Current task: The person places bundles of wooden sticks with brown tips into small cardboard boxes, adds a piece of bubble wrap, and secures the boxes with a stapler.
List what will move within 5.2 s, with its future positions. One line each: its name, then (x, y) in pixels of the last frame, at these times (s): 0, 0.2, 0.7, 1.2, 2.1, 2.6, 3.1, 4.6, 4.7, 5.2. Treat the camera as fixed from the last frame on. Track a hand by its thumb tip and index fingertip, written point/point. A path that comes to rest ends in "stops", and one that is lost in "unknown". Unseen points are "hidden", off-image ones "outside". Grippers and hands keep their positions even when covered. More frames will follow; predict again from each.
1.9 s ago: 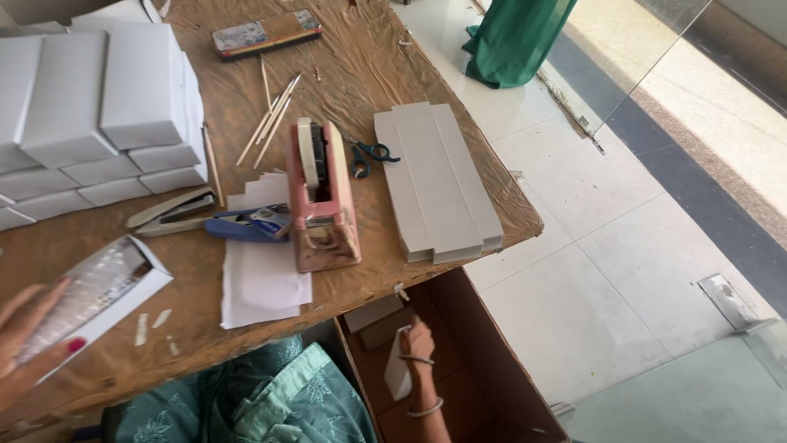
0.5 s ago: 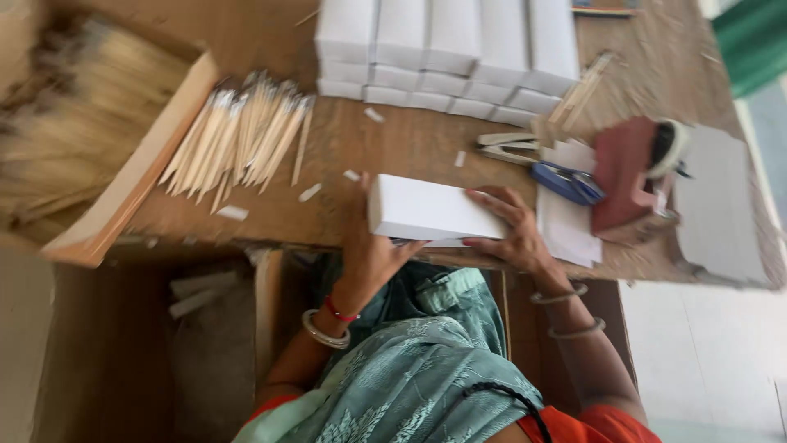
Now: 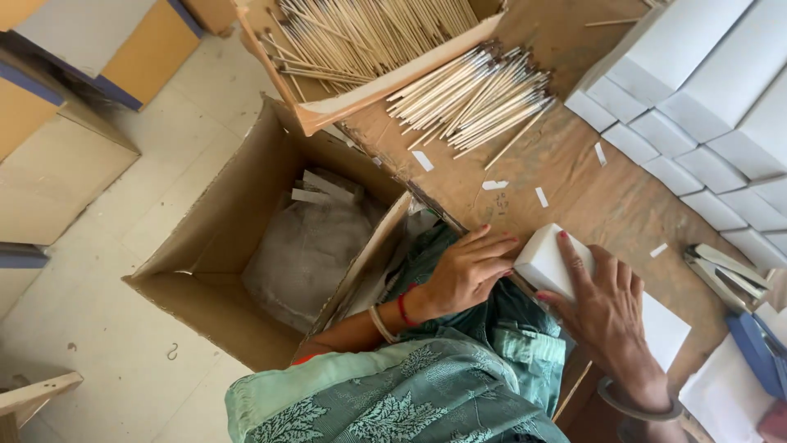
white box tray filled with sticks and bubble wrap: (593, 308) (595, 306) (599, 293) (570, 287) (620, 287) (645, 310) (648, 311) (688, 275) (672, 270) (678, 274)
white box lid: (599, 295) (600, 298) (602, 288) (576, 278) (626, 283) (650, 308) (653, 309) (696, 269) (681, 264) (685, 265)
left hand: (508, 272)/(509, 264) (491, 324)/(510, 325) outside (534, 302)/(588, 249) (589, 280)/(607, 275) (604, 294)/(617, 292) (606, 297)/(620, 291) (661, 284)/(687, 283) (674, 288)/(694, 284) (668, 286)/(691, 277)
right hand: (540, 295)/(563, 235) (536, 288)/(561, 235) (536, 280)/(559, 229) (556, 317)/(619, 254) (619, 313)/(673, 289) outside outside (660, 358)/(655, 346) outside outside

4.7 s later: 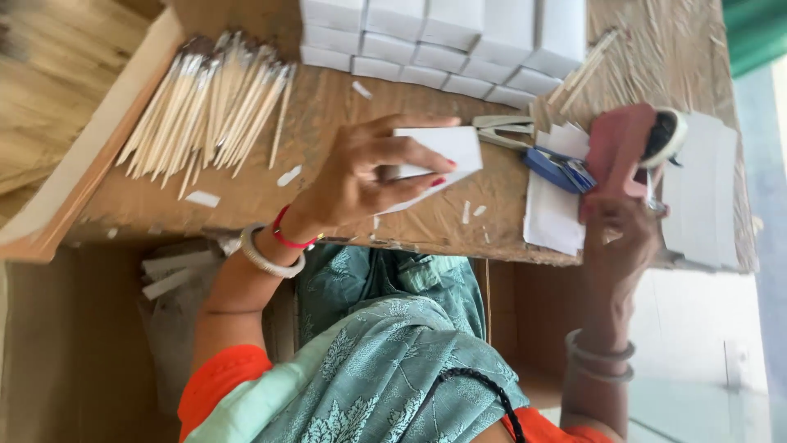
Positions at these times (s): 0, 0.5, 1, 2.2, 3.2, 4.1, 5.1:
white box tray filled with sticks and bubble wrap: (428, 172) (426, 176) (406, 170) (401, 136) (437, 185) (431, 182) (433, 194)
white box lid: (430, 162) (427, 165) (407, 161) (397, 127) (436, 181) (430, 179) (432, 190)
left hand: (440, 185)/(446, 174) (430, 189)/(434, 174) (409, 184)/(418, 166) (380, 196)/(337, 134) (401, 200)/(406, 188) (391, 201)/(409, 180) (398, 211)/(406, 196)
right hand: (594, 206)/(590, 204) (669, 210)/(658, 205) (638, 228)/(621, 231) (652, 204)/(667, 197) (665, 225)/(664, 220) (475, 204)/(430, 211) (484, 186)/(416, 211)

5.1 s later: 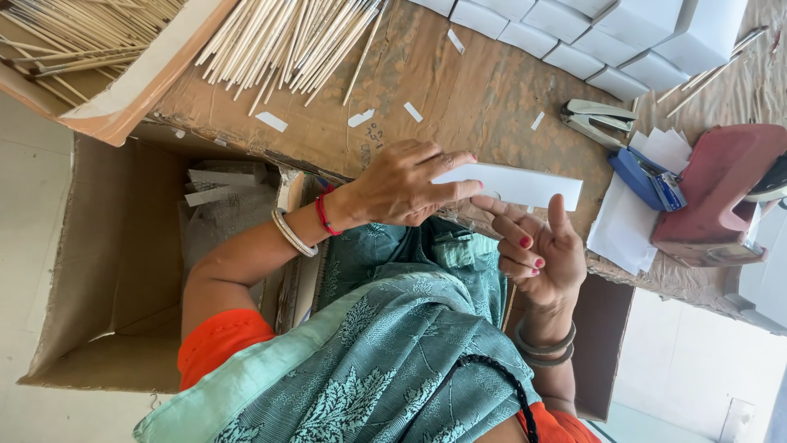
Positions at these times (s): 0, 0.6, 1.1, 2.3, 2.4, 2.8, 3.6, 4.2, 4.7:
white box tray filled with sticks and bubble wrap: (507, 188) (497, 172) (533, 160) (510, 132) (515, 137) (504, 203) (494, 172) outside hidden
white box lid: (507, 185) (497, 169) (539, 151) (514, 120) (518, 128) (507, 197) (494, 167) outside hidden
left hand: (461, 197)/(477, 183) (439, 179)/(482, 189) (498, 182)/(539, 149) (499, 138)/(525, 119) (507, 151)/(529, 146) (500, 235)/(504, 192) (463, 254)/(502, 172) outside (247, 195)/(247, 190)
right hand: (562, 193)/(478, 201) (545, 233)/(522, 237) (501, 228)/(502, 211) (707, 259)/(681, 248) (702, 261)/(637, 242) (633, 231)/(512, 223) (514, 173)/(477, 156) (410, 172)/(416, 140) (432, 187)/(430, 163)

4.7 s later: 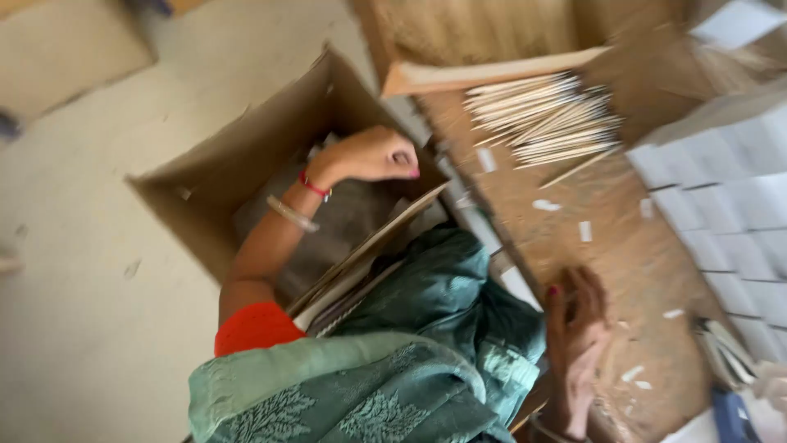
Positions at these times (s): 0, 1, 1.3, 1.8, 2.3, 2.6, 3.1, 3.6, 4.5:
small piece of bubble wrap: hidden (345, 172) (341, 133) (363, 95) (376, 145) hidden hidden hidden hidden
left hand: (415, 174)/(413, 168) (348, 183)/(340, 170) (347, 151)/(339, 132) (349, 104)/(355, 91) (360, 142)/(367, 138) (382, 177)/(379, 163) (648, 323)/(659, 319) (672, 330)/(666, 326) (671, 327)/(668, 324)
right hand: (559, 289)/(574, 271) (609, 296)/(606, 280) (609, 280)/(607, 273) (597, 248)/(594, 241) (556, 301)/(551, 297) (695, 442)/(692, 441) outside outside outside

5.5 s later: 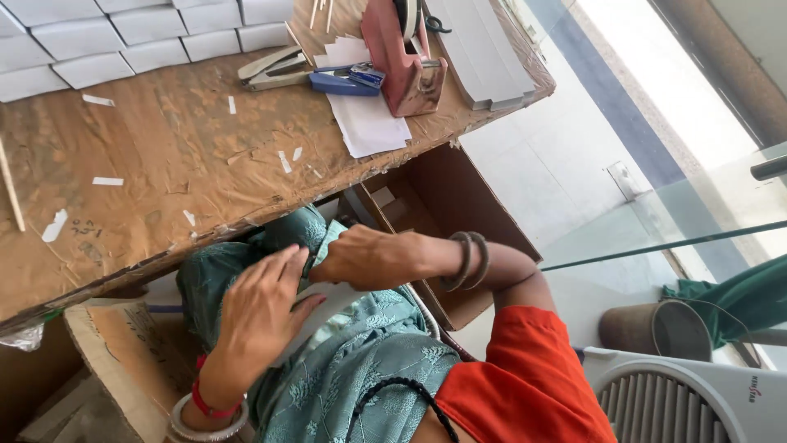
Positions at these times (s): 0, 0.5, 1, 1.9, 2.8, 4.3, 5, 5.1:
foldable cardboard box blank: (322, 308) (312, 290) (337, 254) (279, 312) (311, 344) (311, 330) stops
beige stapler: (274, 70) (274, 70) (274, 70) (274, 70) (274, 70) (286, 28) (360, 61) (345, 123)
left hand: (321, 292)/(304, 249) (300, 289)/(283, 261) (282, 285)/(286, 270) (264, 304)/(199, 255) (259, 337)/(289, 322) (260, 320)/(298, 295) (267, 311)/(300, 280) (267, 312)/(300, 279)
right hand: (344, 283)/(333, 280) (320, 296)/(296, 273) (334, 318)/(320, 265) (291, 274)/(279, 221) (313, 284)/(319, 282) (310, 46)/(278, 15) (379, 78)/(348, 35) (376, 125)/(343, 100)

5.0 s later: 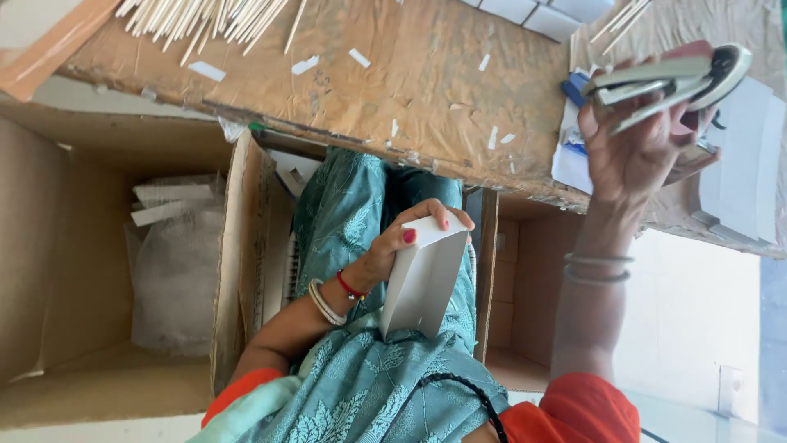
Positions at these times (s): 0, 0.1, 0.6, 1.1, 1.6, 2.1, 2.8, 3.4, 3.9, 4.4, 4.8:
foldable cardboard box blank: (424, 277) (421, 275) (391, 285) (391, 276) (402, 274) (393, 135) (389, 256) (380, 258) (371, 265) (389, 275) (389, 275)
beige stapler: (646, 92) (581, 133) (453, 276) (452, 265) (493, 208) (469, 147) (438, 66) (438, 66) (414, 53) (447, 277) (446, 275)
left hand: (410, 234)/(440, 229) (409, 234)/(441, 229) (408, 246)/(434, 233) (400, 243)/(442, 205) (414, 244)/(436, 224) (386, 245)/(298, 199) (371, 237)/(384, 176) (359, 223)/(365, 219) (357, 215)/(389, 204) (392, 241)/(420, 228) (405, 255)/(429, 239)
right hand: (649, 117)/(653, 64) (609, 153)/(594, 113) (414, 278)/(458, 244) (414, 271)/(463, 232) (461, 242)/(478, 178) (466, 165)/(503, 53) (423, 239)/(444, 167) (442, 189)/(436, 195) (424, 56)/(441, 18) (419, 275)/(462, 237) (408, 280)/(448, 248)

